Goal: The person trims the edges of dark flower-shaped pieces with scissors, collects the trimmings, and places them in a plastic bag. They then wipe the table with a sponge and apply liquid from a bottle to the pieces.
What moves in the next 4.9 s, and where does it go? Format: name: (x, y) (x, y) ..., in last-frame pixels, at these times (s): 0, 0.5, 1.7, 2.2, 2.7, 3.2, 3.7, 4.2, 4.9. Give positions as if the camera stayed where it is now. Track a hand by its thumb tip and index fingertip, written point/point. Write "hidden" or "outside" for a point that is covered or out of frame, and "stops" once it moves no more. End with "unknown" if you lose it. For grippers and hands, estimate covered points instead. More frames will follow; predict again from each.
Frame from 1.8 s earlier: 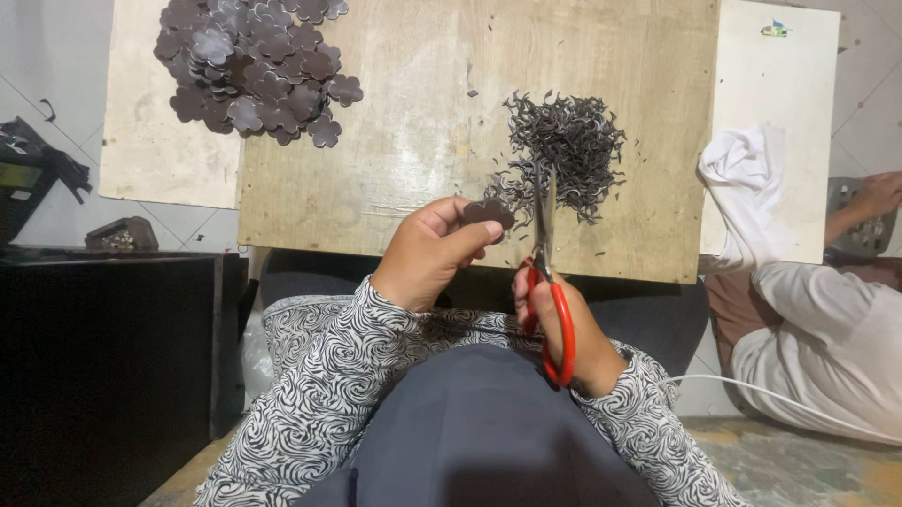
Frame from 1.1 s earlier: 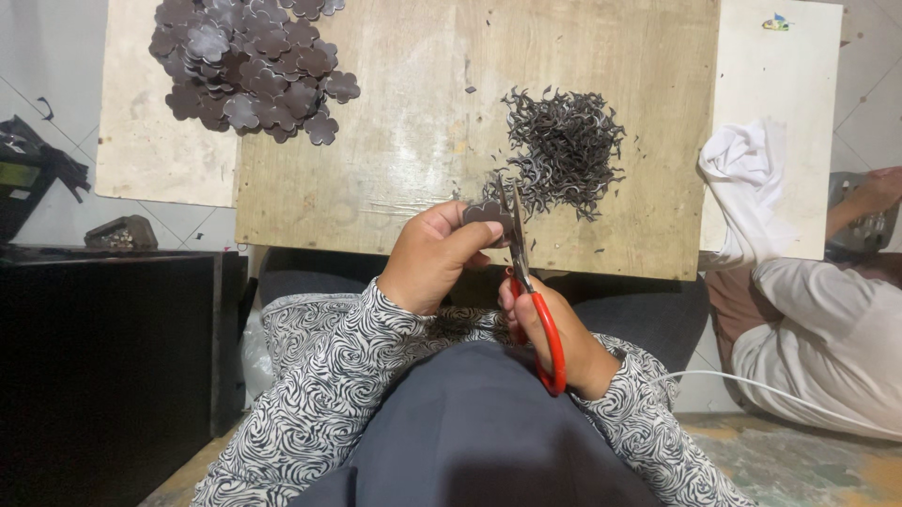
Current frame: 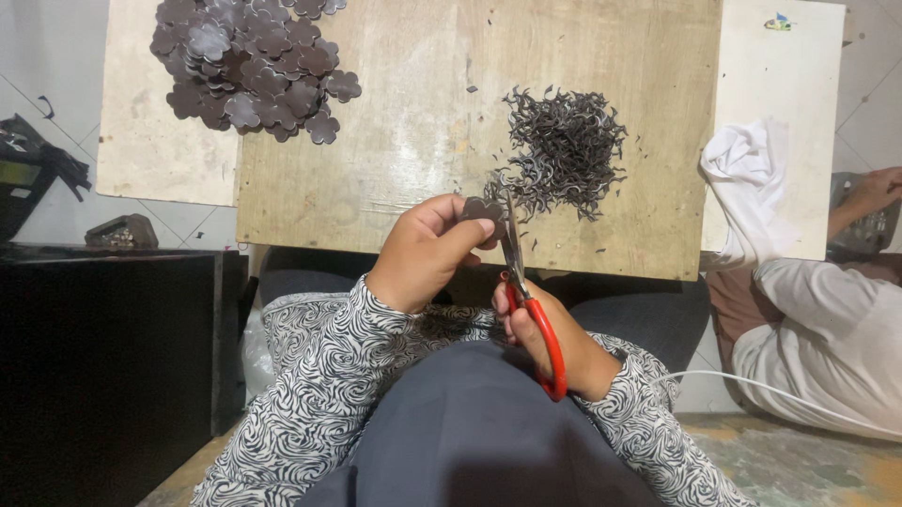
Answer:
dark brown flower-shaped piece: (483, 218) (479, 223) (486, 223) (483, 222) (483, 223) (489, 227) (491, 227) (495, 229) (497, 233)
left hand: (483, 225)/(491, 224) (485, 231)/(489, 231) (491, 234)/(493, 233) (486, 236)/(488, 235) (484, 232)/(483, 225) (490, 239)/(486, 236) (494, 240)/(490, 234) (497, 241)/(492, 235) (500, 248)/(504, 241)
right hand: (516, 316)/(501, 317) (514, 318)/(505, 323) (517, 317)/(505, 324) (523, 313)/(515, 329) (524, 312)/(515, 329) (522, 318)/(510, 324) (520, 319)/(506, 323) (526, 319)/(509, 322) (535, 323)/(506, 323)

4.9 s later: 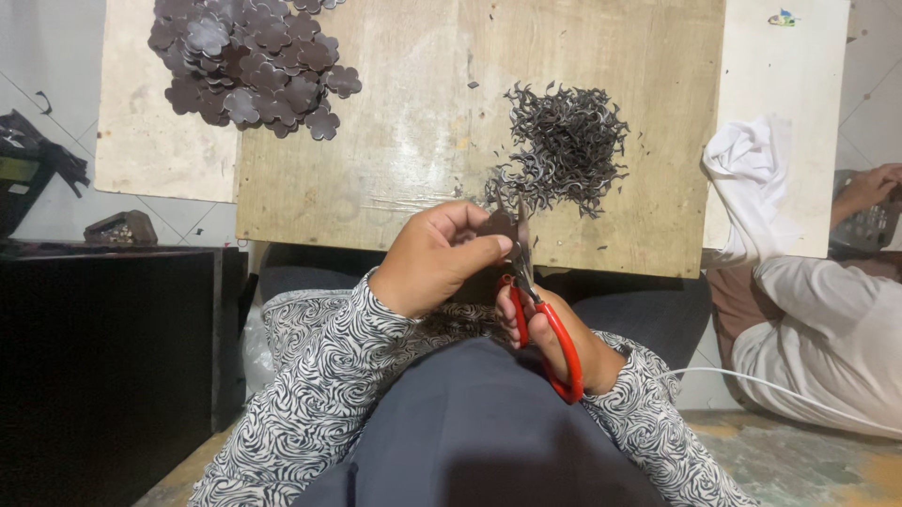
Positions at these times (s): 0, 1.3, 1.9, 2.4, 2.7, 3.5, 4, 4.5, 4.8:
dark brown flower-shaped piece: (499, 230) (510, 241) (501, 231) (484, 223) (486, 223) (481, 215) (486, 222) stops
left hand: (501, 245)/(505, 238) (509, 249)/(503, 250) (500, 234)/(506, 230) (491, 223)/(495, 230) (490, 225)/(494, 231) (486, 220)/(492, 221) (491, 228)/(499, 231) stops
right hand: (537, 320)/(507, 320) (531, 305)/(517, 319) (533, 301)/(520, 318) (521, 312)/(511, 317) (523, 301)/(511, 316) (518, 312)/(510, 316) (519, 311)/(508, 316) (521, 302)/(511, 317) (524, 301)/(513, 322)

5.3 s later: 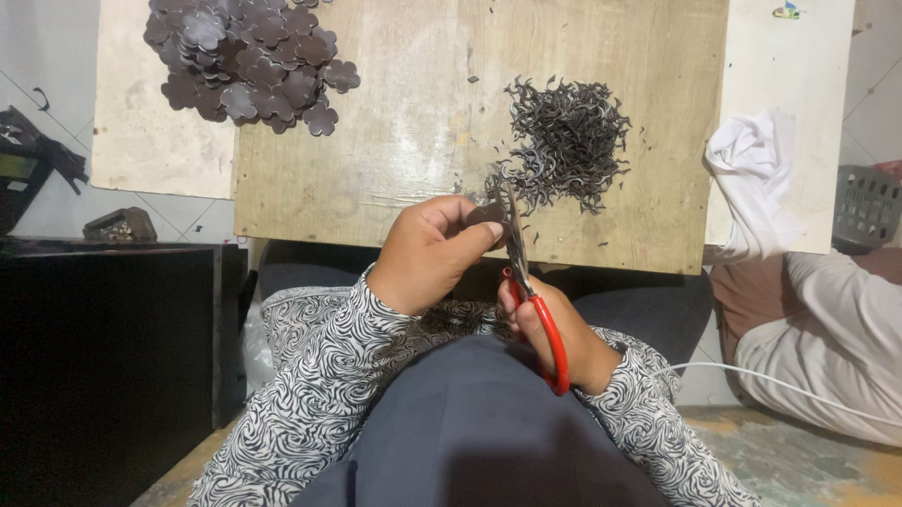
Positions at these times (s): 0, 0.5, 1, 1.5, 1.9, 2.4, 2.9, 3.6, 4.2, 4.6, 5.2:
left hand: (494, 230)/(495, 236) (493, 226)/(498, 231) (495, 231)/(496, 237) (491, 227)/(497, 229) (491, 222)/(492, 217) (495, 231)/(489, 229) (492, 231)/(489, 223) (497, 228)/(495, 220) (491, 221)/(488, 214) (490, 221)/(484, 214) (497, 232)/(489, 227)

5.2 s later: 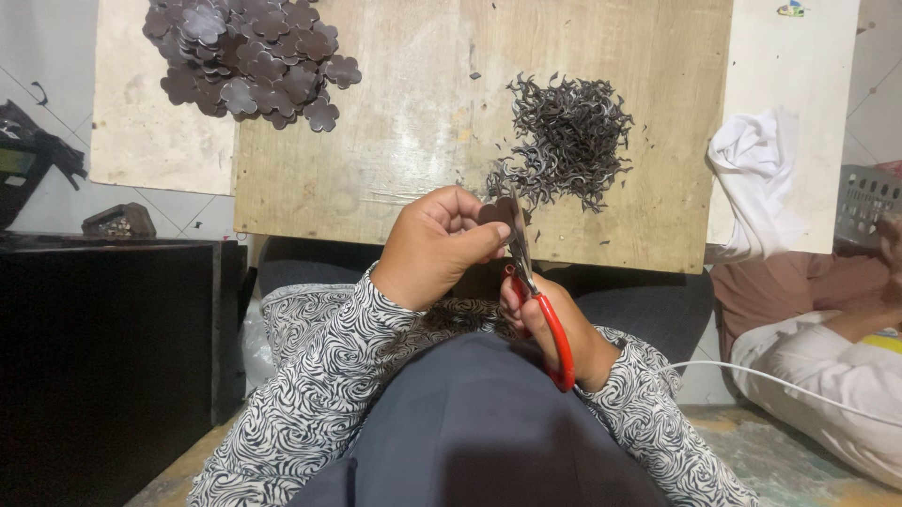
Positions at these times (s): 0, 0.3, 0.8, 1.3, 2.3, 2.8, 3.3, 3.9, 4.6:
red-handled scissors: (526, 280) (527, 279) (511, 283) (521, 284) (518, 285) (539, 300) (538, 296) stops
dark brown flower-shaped piece: (498, 215) (497, 214) (477, 220) (482, 225) (488, 222) (517, 239) (512, 242) (521, 242) (523, 243)
left hand: (499, 230)/(491, 225) (499, 224)/(496, 217) (475, 229)/(477, 219) (485, 235)/(485, 229) (482, 228)/(485, 222) (513, 247)/(511, 241) (516, 251)/(517, 244) (522, 250)/(524, 252) (525, 251)/(523, 256)
right hand: (527, 306)/(513, 313) (526, 305)/(512, 310) (507, 313)/(500, 309) (518, 325)/(498, 299) (508, 324)/(504, 301) (549, 337)/(501, 305) (549, 337)/(506, 310) (563, 333)/(504, 295) (546, 315)/(515, 312)

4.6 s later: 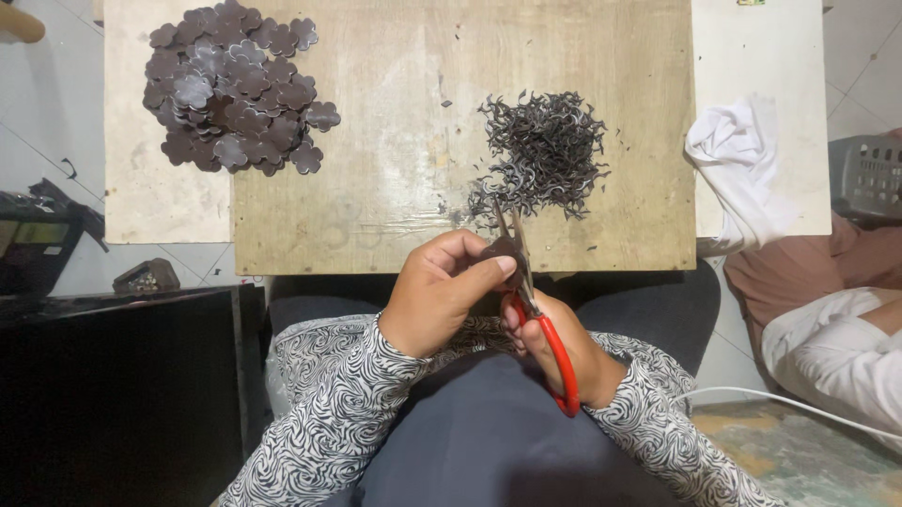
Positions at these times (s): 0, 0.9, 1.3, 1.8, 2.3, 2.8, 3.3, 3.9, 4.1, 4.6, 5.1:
dark brown flower-shaped piece: (500, 258) (495, 255) (496, 255) (486, 252) (476, 249) (470, 247) (459, 235) (472, 243) (473, 242) (468, 235) (471, 244)
left hand: (503, 266)/(502, 271) (492, 254)/(496, 258) (492, 254)/(494, 261) (482, 249)/(484, 254) (475, 248)/(476, 254) (469, 245)/(471, 249) (462, 237)/(462, 240) (476, 245)/(472, 250) (475, 243)/(474, 248) (465, 241)/(466, 241) (471, 249)/(466, 258)
right hand: (529, 327)/(506, 326) (528, 318)/(515, 331) (526, 317)/(515, 331) (525, 319)/(519, 336) (517, 322)/(517, 335) (510, 316)/(513, 334) (511, 317)/(511, 336) (516, 322)/(513, 335) (518, 317)/(512, 333) (516, 318)/(516, 337) (512, 329)/(514, 333)

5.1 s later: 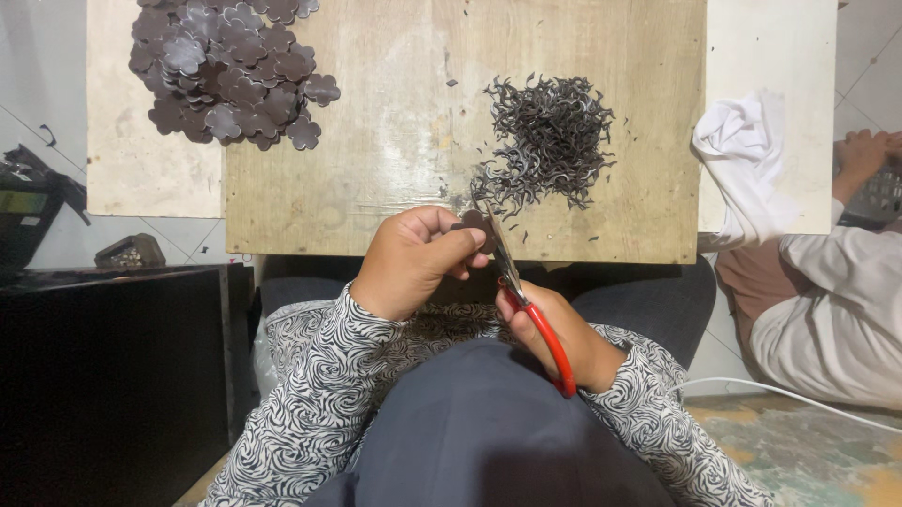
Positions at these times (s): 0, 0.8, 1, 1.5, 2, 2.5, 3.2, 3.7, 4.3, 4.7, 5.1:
red-handled scissors: (519, 293) (516, 291) (516, 292) (522, 291) (525, 293) (528, 290) (527, 287) (528, 287) (554, 250) (663, 181) (660, 158)
dark brown flower-shaped piece: (474, 230) (475, 224) (476, 225) (482, 225) (493, 233) (499, 240) (494, 241) (486, 237) (439, 201) (375, 185) (385, 158)
left hand: (473, 235)/(468, 244) (476, 232)/(477, 232) (479, 234)/(479, 233) (487, 233)/(486, 230) (495, 243)/(497, 241) (501, 248)/(502, 250) (501, 243)/(496, 246) (486, 240)/(487, 238) (436, 207)/(440, 197) (378, 186)/(364, 167) (382, 157)/(381, 149)
right hand: (513, 317)/(512, 321) (513, 317)/(510, 321) (517, 320)/(505, 321) (521, 312)/(512, 322) (526, 319)/(503, 315) (534, 318)/(506, 316) (523, 302)/(514, 317) (521, 304)/(515, 319) (529, 270)/(540, 261) (635, 210)/(668, 203) (649, 179)/(680, 189)

